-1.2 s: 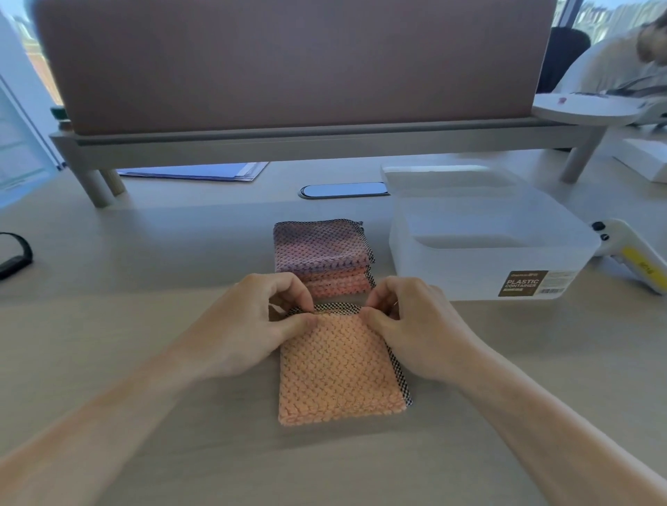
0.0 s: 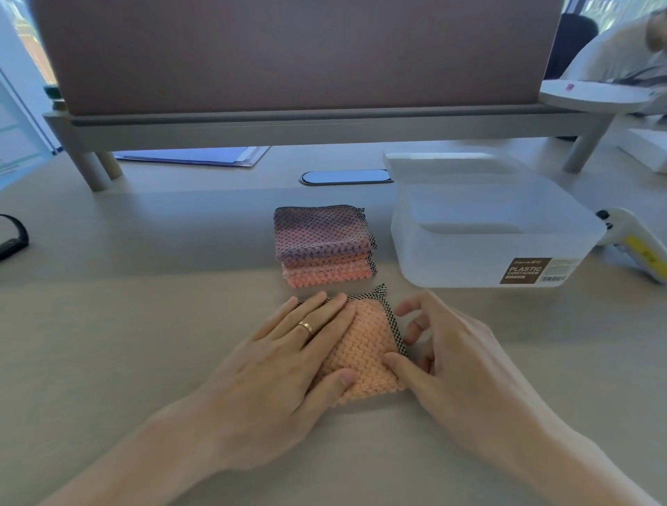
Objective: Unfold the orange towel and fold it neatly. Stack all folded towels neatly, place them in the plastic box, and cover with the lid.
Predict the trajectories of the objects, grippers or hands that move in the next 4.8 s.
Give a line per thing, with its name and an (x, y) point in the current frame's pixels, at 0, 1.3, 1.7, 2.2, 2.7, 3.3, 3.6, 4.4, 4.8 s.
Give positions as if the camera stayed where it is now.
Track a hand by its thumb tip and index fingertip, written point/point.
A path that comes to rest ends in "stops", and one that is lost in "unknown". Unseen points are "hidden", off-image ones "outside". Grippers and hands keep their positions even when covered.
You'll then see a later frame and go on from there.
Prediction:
orange knitted towel: (352, 346) (331, 267) (323, 220) (325, 230) (326, 233) (328, 237) (320, 237) (318, 122) (486, 134)
stack of purple and pink folded towels: (324, 245) (324, 245) (324, 245) (324, 245) (324, 245) (324, 245) (314, 244) (313, 81) (530, 132)
left hand: (352, 371)/(356, 296) (290, 231)/(294, 222) (291, 184)/(263, 187) (299, 200)/(269, 194) (320, 222)/(316, 185) (320, 229)/(312, 206) (296, 215)/(276, 239) (301, 97)/(315, 113) (478, 110)/(458, 139)
right hand: (382, 360)/(392, 319) (352, 254)/(355, 230) (338, 194)/(351, 153) (340, 206)/(338, 163) (320, 225)/(313, 201) (329, 223)/(332, 206) (335, 217)/(350, 221) (340, 136)/(334, 159) (530, 118)/(500, 153)

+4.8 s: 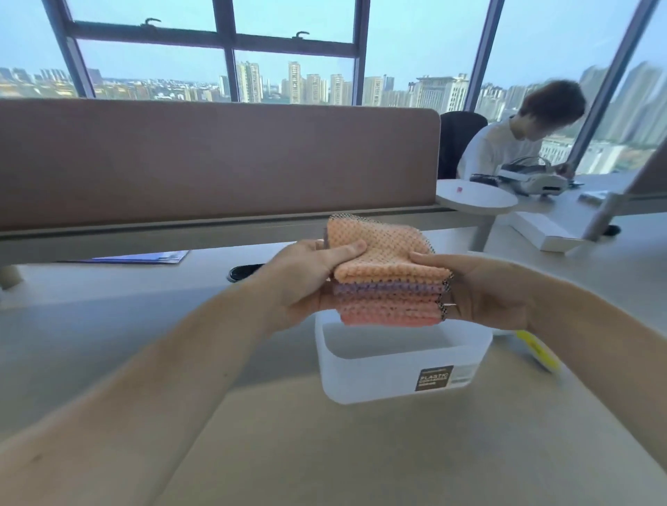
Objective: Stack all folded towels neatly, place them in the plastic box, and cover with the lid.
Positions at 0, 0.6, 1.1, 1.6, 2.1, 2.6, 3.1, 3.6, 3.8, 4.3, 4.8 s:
orange knitted towel: (384, 254) (403, 320) (396, 328) (391, 334) (319, 367) (280, 382) stops
stack of purple and pink folded towels: (389, 303) (412, 351) hidden hidden hidden hidden hidden hidden hidden hidden hidden
translucent plastic box with hinged lid: (401, 353) (401, 353) (401, 353) (385, 367) (321, 393) (292, 397) (297, 391) (286, 401) stops
left hand: (366, 246)/(359, 260) (388, 313)/(358, 292) (372, 319)/(362, 291) (399, 354)/(390, 328) (320, 403)/(325, 349) (278, 343)/(275, 304) (213, 309)/(221, 302) (174, 329)/(202, 318) (163, 371)/(201, 326) (176, 367)/(219, 357) (184, 392)/(218, 367)
right hand: (407, 258)/(395, 273) (414, 327)/(416, 323) (408, 329)/(425, 300) (390, 335)/(397, 306) (331, 367)/(342, 337) (306, 304)/(325, 290) (351, 289)/(348, 298) (390, 261)/(362, 280) (364, 295)/(350, 296) (362, 350)/(355, 318) (365, 366)/(351, 338)

